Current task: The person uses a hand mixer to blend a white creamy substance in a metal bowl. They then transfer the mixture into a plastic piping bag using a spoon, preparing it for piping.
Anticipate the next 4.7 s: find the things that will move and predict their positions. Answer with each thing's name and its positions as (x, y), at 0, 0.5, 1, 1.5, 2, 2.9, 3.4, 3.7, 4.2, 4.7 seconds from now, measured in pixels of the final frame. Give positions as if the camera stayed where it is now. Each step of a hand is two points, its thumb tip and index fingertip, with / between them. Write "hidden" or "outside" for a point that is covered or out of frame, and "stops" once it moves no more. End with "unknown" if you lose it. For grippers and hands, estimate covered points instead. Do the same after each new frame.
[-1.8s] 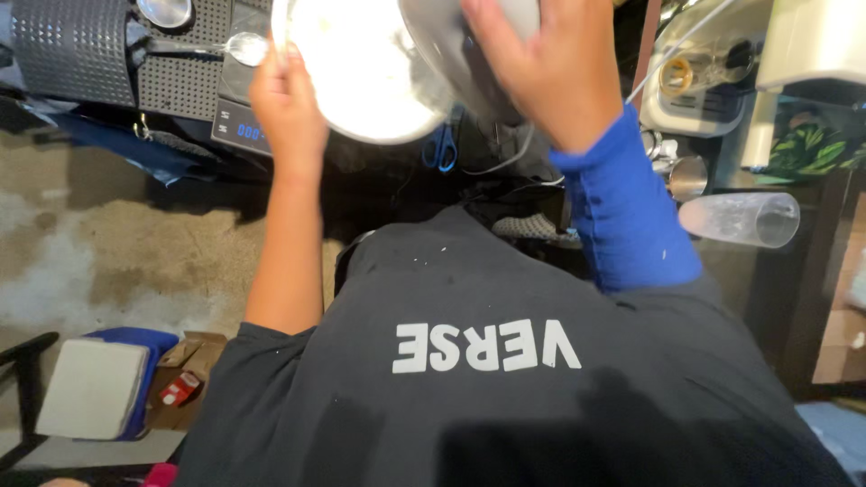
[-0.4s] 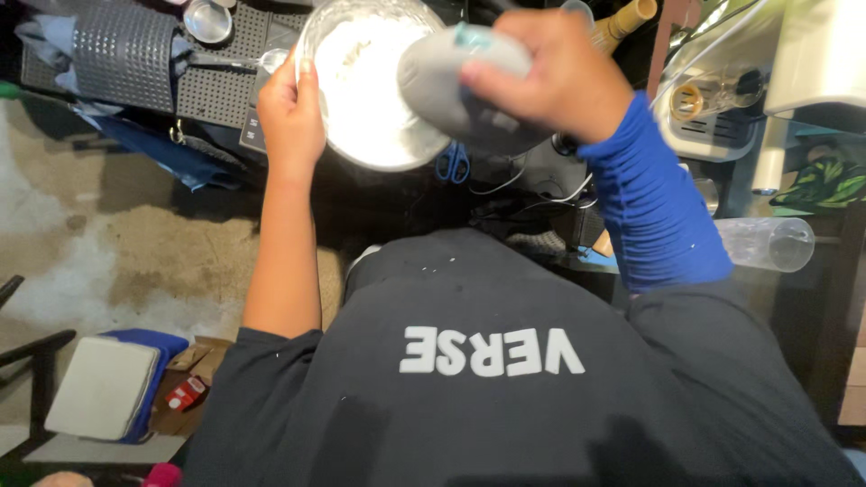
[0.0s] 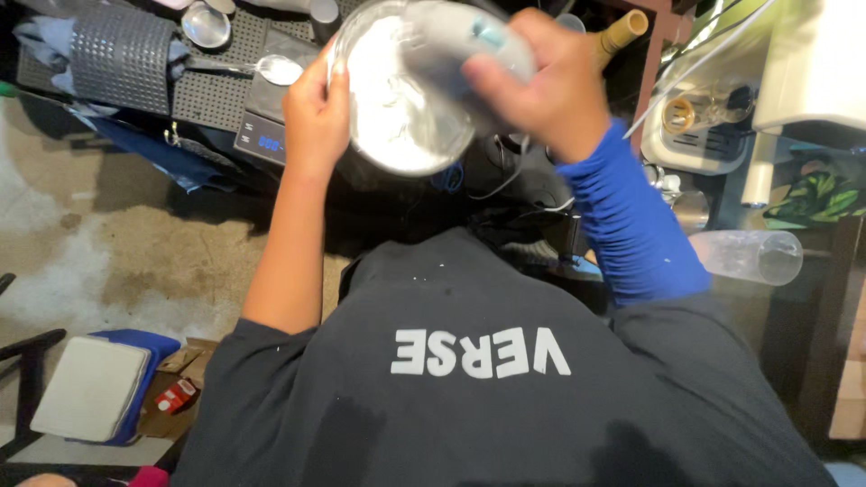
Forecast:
metal mixing bowl: (403, 89) (368, 63) (383, 80) (396, 92) (396, 88) (405, 91) (402, 86) (407, 86) (415, 91) (416, 93)
grey and teal hand mixer: (467, 61) (438, 99) (434, 70) (456, 121) (450, 78) (496, 97) (457, 98) (456, 96) (501, 85) (477, 117)
left hand: (332, 70)/(329, 39) (312, 52)/(310, 22) (326, 62)/(320, 33) (342, 80)/(337, 60) (349, 71)/(343, 52) (349, 67)/(342, 48) (350, 64)/(342, 48) (354, 68)/(348, 54) (361, 70)/(357, 62) (361, 67)/(361, 73)
right hand: (477, 83)/(494, 67) (445, 74)/(467, 70) (468, 57)/(470, 69) (457, 87)/(470, 102) (479, 67)/(488, 79) (492, 83)/(503, 86) (489, 90)/(498, 87) (485, 98)/(494, 89) (493, 93)/(502, 83) (481, 121)/(499, 105)

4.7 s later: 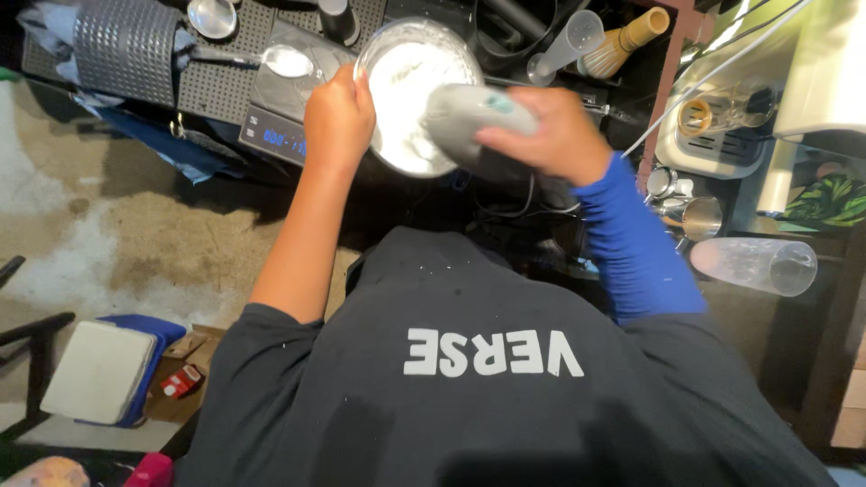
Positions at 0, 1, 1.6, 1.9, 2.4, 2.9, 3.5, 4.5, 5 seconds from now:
grey and teal hand mixer: (480, 127) (509, 112) (453, 138) (479, 152) (461, 125) (486, 137) (473, 119) (474, 104) (468, 79)
left hand: (364, 70)/(365, 75) (370, 71)/(363, 48) (375, 78)/(372, 56) (373, 69)/(371, 49) (376, 73)/(373, 51) (375, 72)/(374, 54) (376, 71)/(378, 50) (376, 121)/(355, 89) (424, 101)/(408, 44)
right hand: (484, 131)/(503, 115) (514, 103)/(530, 105) (472, 112)/(485, 112) (481, 119)/(494, 114) (484, 120)/(494, 120) (487, 122)/(496, 126) (495, 108)/(489, 126) (468, 63)/(512, 98) (449, 40)/(513, 76)

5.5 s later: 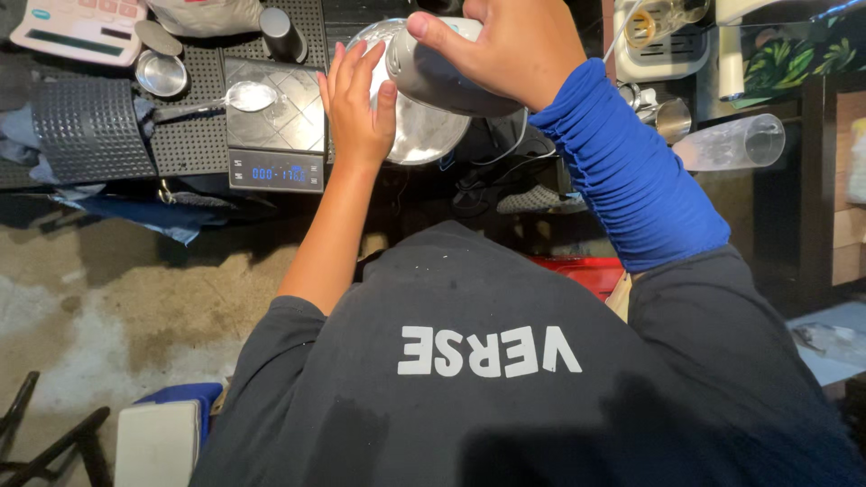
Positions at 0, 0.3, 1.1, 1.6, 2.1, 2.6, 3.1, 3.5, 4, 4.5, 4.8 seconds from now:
grey and teal hand mixer: (447, 68) (442, 67) (540, 121) (524, 210) (533, 202) (604, 243) (608, 216) (491, 192) (270, 244) (243, 265) (221, 293)
pair of metal beaters: hidden hidden (454, 114) (450, 130) (436, 103) (300, 63) (209, 121) (159, 191) outside outside (38, 292)
left hand: (395, 83)/(382, 46) (394, 82)/(379, 46) (444, 156)/(460, 170) (507, 135)/(552, 137) (505, 121)/(555, 118) (364, 54)/(422, 48) (259, 100)/(316, 86) (216, 155)/(271, 126) outside (28, 284)/(73, 262) (85, 272)/(120, 255)
right hand: (426, 30)/(496, 43) (440, 15)/(473, 30) (584, 109)/(595, 132) (570, 258)/(552, 240) (586, 249)/(567, 237) (738, 240)/(658, 216) (738, 220)/(658, 190) (595, 180)/(522, 166) (308, 254)/(291, 221) (311, 249)/(270, 261) (261, 265)/(257, 291)

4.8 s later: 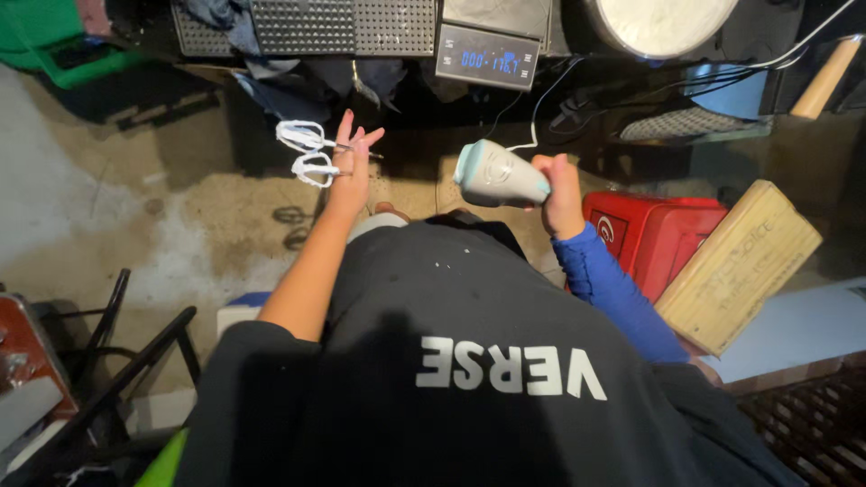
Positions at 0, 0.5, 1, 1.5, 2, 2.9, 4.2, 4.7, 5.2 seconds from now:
grey and teal hand mixer: (502, 176) (482, 135) (451, 129) (440, 145) (451, 178) (462, 182) hidden hidden hidden
pair of metal beaters: (315, 153) (326, 148) (343, 177) (327, 155) (323, 144) (332, 150) (335, 172) (314, 140) (294, 173)
grey towel: (372, 92) (372, 92) (385, 114) (379, 118) (382, 115) (383, 119) (406, 137) (460, 115) (543, 126)
left hand: (361, 138)/(380, 127) (379, 139)/(406, 145) (393, 165)/(427, 165) (375, 152)/(414, 167) (366, 145)/(403, 161) (353, 146)/(384, 165) (355, 164)/(392, 174) (351, 137)/(393, 148) (313, 166)/(365, 166)
right hand: (569, 150)/(532, 180) (532, 102)/(493, 128) (486, 112)/(467, 143) (464, 143)/(477, 164) (479, 150)/(472, 172) (496, 129)/(477, 170) (463, 126)/(454, 95) (530, 113)/(523, 119) (637, 194)/(619, 189)

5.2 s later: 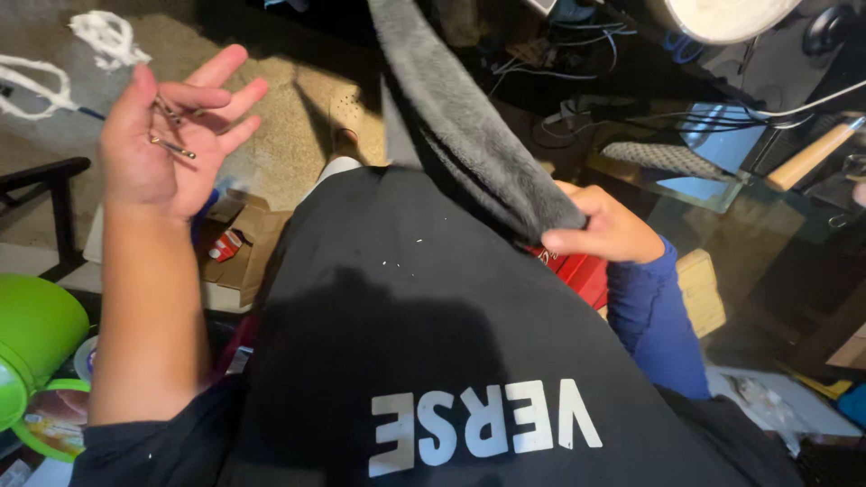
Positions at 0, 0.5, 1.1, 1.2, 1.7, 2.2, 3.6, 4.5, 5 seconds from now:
pair of metal beaters: (78, 68) (37, 55) outside outside outside outside outside (659, 4) (634, 9)
metal spoon: hidden hidden outside outside outside outside outside (835, 143) (841, 65)
grey towel: (467, 129) (374, 124) outside hidden hidden hidden hidden hidden hidden
left hand: (125, 68)/(215, 98) (99, 54)/(195, 88) (159, 49)/(243, 89) (180, 40)/(260, 81) (206, 4)/(267, 65) (211, 6)/(258, 72) (199, 3)/(244, 69) (629, 86)/(586, 113) (604, 64)/(555, 102)
right hand: (548, 242)/(533, 229) (400, 243)/(402, 247) (355, 279)/(348, 254) (338, 371)/(328, 332) (274, 439)/(262, 381) (244, 316)/(226, 266) outside (734, 148)/(751, 139) (756, 109)/(762, 103)

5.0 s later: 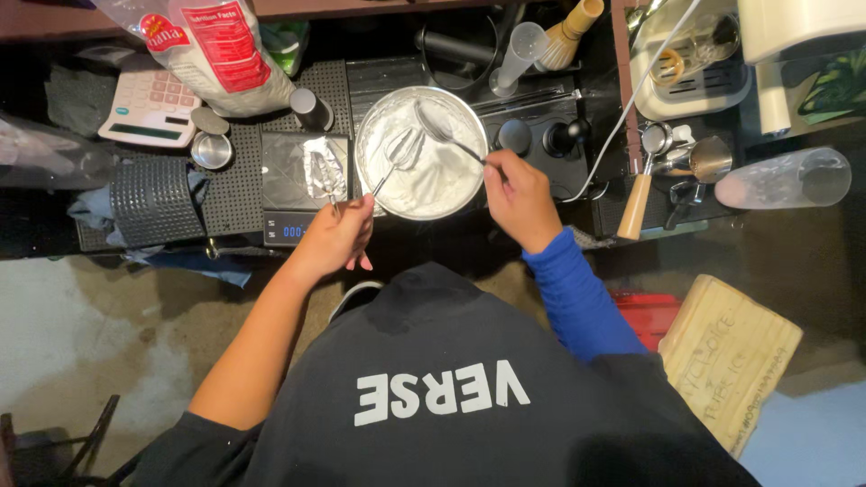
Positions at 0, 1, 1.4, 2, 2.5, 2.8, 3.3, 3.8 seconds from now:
pair of metal beaters: (365, 165) (378, 151) (371, 150) (368, 150) (360, 150) (358, 147) (358, 147) (372, 154)
metal spoon: (452, 138) (444, 154) (462, 149) (431, 177) (478, 145) (409, 196) (455, 149) (444, 154)
left hand: (370, 198)/(357, 232) (363, 192)/(354, 227) (354, 193)/(351, 217) (351, 185)/(349, 216) (340, 187)/(335, 217) (342, 187)/(341, 209) (342, 189)/(337, 214) (351, 195)/(349, 214)
right hand: (488, 167)/(489, 161) (492, 178)/(495, 173) (507, 177)/(511, 175) (480, 196)/(483, 192) (510, 179)/(514, 178) (464, 207)/(465, 204) (494, 177)/(497, 173) (493, 179)/(496, 174)

